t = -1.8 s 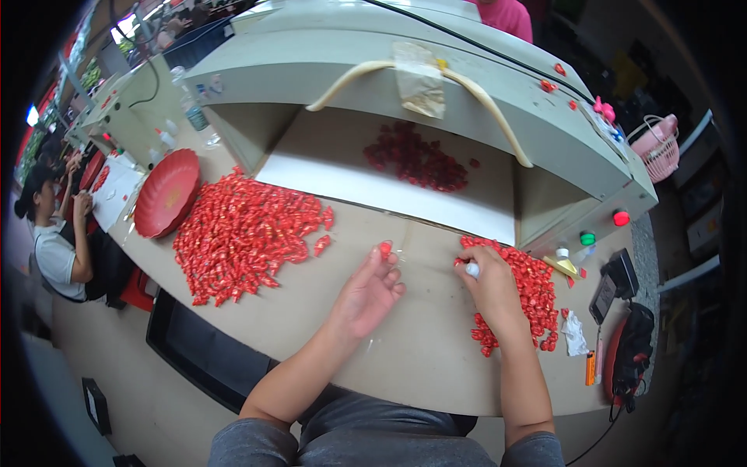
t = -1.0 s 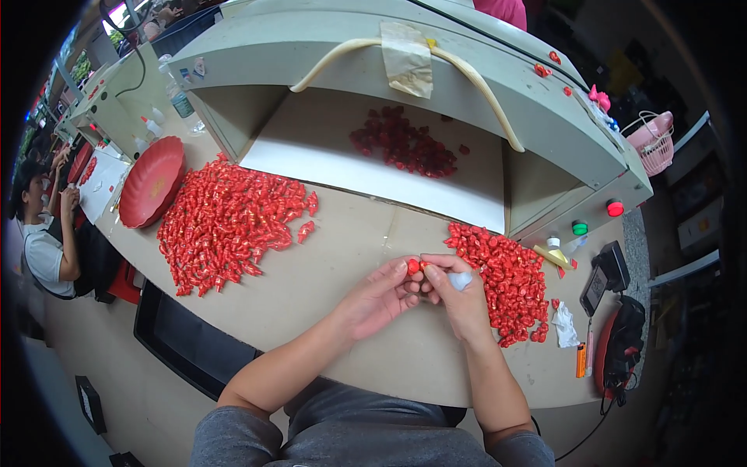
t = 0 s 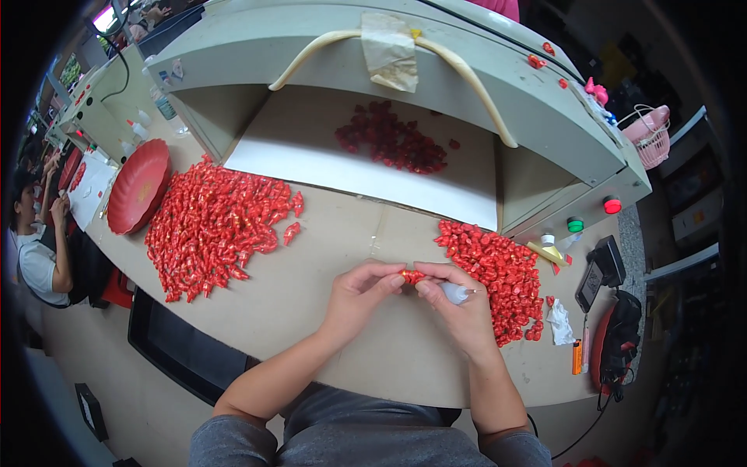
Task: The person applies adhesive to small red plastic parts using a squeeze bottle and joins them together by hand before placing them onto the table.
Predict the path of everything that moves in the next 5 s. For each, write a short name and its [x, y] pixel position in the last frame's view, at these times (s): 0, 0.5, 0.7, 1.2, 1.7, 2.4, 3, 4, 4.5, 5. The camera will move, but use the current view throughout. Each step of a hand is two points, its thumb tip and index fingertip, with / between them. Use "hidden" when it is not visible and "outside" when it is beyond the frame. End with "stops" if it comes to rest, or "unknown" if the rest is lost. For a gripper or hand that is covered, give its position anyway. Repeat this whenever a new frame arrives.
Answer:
small white glue squeeze bottle: [455, 292] [461, 281] [471, 281] [466, 276] [467, 281] [462, 282] [465, 279] [458, 284] [454, 284] [435, 285]
small red plastic part: [407, 276] [411, 278] [423, 278] [418, 274] [418, 275] [414, 277] [418, 272] [410, 276] [362, 262] hidden
small red plastic part with gold marks: [418, 278] [419, 280] [432, 277] [428, 271] [427, 274] [422, 277] [427, 271] [420, 275] [369, 262] hidden
left hand: [398, 279]/[403, 266] [400, 283]/[405, 275] [414, 283]/[420, 276] [410, 278]/[414, 273] [409, 281]/[414, 275] [402, 282]/[406, 273] [411, 279]/[415, 271] [402, 282]/[406, 275] [364, 270]/[363, 256] [342, 159]/[345, 146]
right hand: [421, 285]/[420, 267] [425, 282]/[425, 275] [435, 280]/[439, 273] [431, 274]/[435, 266] [432, 277]/[433, 272] [427, 278]/[427, 273] [431, 273]/[433, 267] [425, 277]/[424, 271] [426, 269]/[416, 264] [409, 283]/[416, 274]

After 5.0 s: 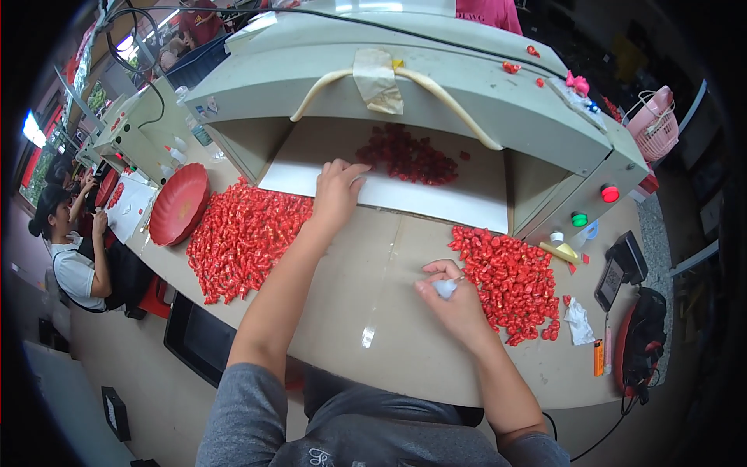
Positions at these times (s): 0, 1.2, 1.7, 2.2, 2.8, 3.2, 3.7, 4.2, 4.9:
small white glue squeeze bottle: [446, 287] [463, 277] [451, 281] [450, 282] [449, 282] [453, 279] [453, 280] [454, 281] [480, 251]
left hand: [361, 180]/[363, 168] [389, 263]/[406, 266] [395, 265]/[411, 270] [396, 266]/[413, 271] [397, 267]/[414, 271] [398, 268]/[413, 271] [397, 268]/[410, 268] [395, 267]/[407, 263] [386, 260]/[398, 255]
right hand: [421, 285]/[428, 278] [462, 274]/[468, 273] [434, 286]/[452, 275] [435, 287]/[452, 276] [435, 286]/[451, 276] [438, 283]/[454, 275] [436, 284]/[454, 275] [436, 284]/[456, 275] [472, 257]/[481, 253]

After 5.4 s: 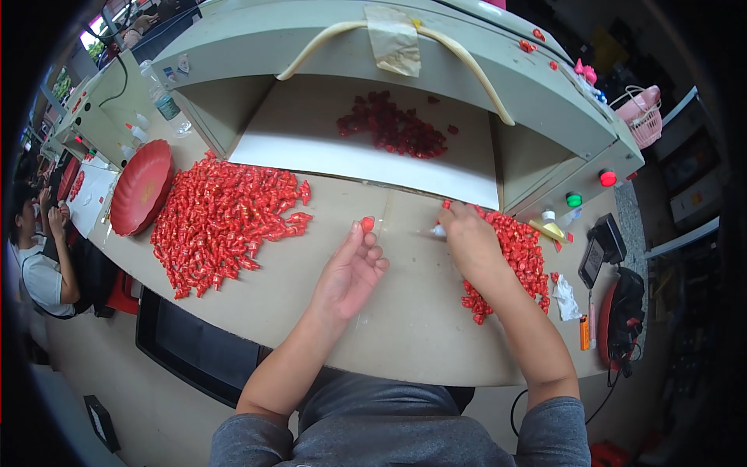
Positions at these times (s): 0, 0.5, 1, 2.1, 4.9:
small white glue squeeze bottle: [440, 231] [447, 247] [470, 256] stops
small red plastic part: [368, 224] [395, 237] [409, 248] [417, 262] [426, 261]
small red plastic part with gold marks: hidden [408, 239] [436, 243] [429, 262] [435, 260]
left hand: [352, 224]/[368, 225] [379, 238]/[394, 238] [396, 249]/[408, 242] [408, 270]/[412, 256] [418, 268]/[421, 258]
right hand: [457, 229]/[453, 220] [417, 241]/[412, 230] [442, 247]/[440, 240] [434, 265]/[434, 257] [438, 260]/[440, 258]

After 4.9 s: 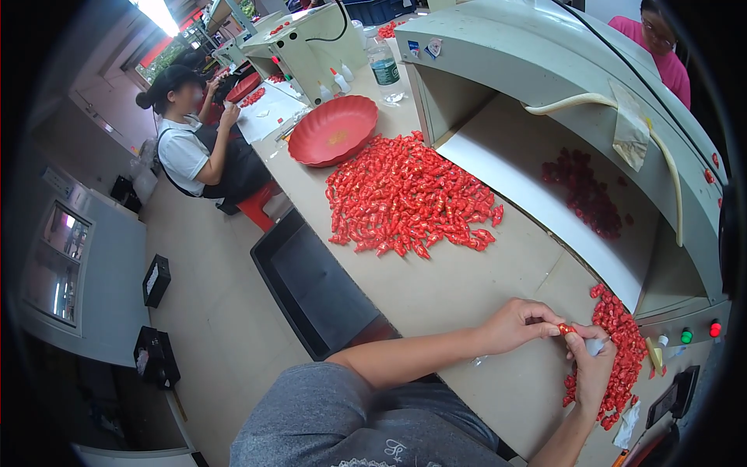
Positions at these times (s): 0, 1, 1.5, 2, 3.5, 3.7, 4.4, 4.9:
small white glue squeeze bottle: [593, 347] [594, 346] [592, 346] [592, 346] [604, 338] [592, 326] [613, 339] [606, 341]
left hand: [554, 331]/[560, 324] [554, 331]/[559, 325] [554, 331]/[559, 325] [552, 330]/[558, 324] [582, 225]/[589, 211] [566, 219]/[573, 206] [554, 304]/[564, 304] [546, 298]/[560, 308]
right hand: [572, 333]/[574, 332] [571, 335]/[572, 332] [571, 335]/[572, 332] [570, 334]/[572, 333] [596, 321]/[593, 312] [577, 323]/[587, 312] [623, 342]/[606, 339] [615, 338]/[605, 338]

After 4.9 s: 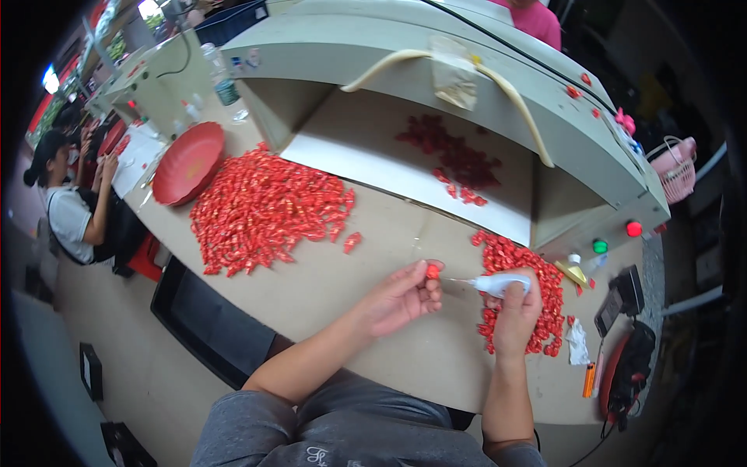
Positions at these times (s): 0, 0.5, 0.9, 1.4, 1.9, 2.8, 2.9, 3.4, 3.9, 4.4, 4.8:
small white glue squeeze bottle: [502, 285] [498, 291] [499, 292] [489, 290] stops
right hand: [510, 279]/[501, 282] [500, 290]/[499, 291] [504, 289]/[498, 290] [480, 290]/[492, 286] [468, 296]/[487, 287] stops

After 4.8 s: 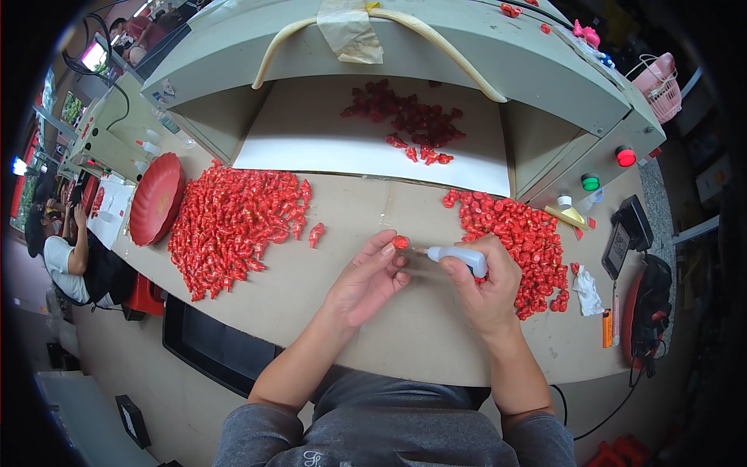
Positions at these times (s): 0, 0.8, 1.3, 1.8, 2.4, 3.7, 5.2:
small white glue squeeze bottle: [460, 258] [462, 187] [456, 229] [453, 251] [456, 248] [472, 261] [465, 264]
small red plastic part: [400, 243] [367, 221] [380, 226] [405, 245] [404, 243] [421, 260] [417, 262]
small red plastic part with gold marks: hidden hidden [415, 228] [419, 245] [422, 241] [430, 260] [426, 262]
left hand: [386, 249]/[391, 232] [353, 225]/[366, 222] [364, 227]/[381, 224] [390, 247]/[407, 239] [386, 244]/[407, 239] [412, 269]/[416, 259] [408, 270]/[413, 258]
right hand: [438, 263]/[459, 252] [455, 194]/[458, 186] [426, 229]/[424, 216] [426, 244]/[424, 241] [430, 245]/[426, 235] [434, 263]/[437, 259] [429, 265]/[432, 262]

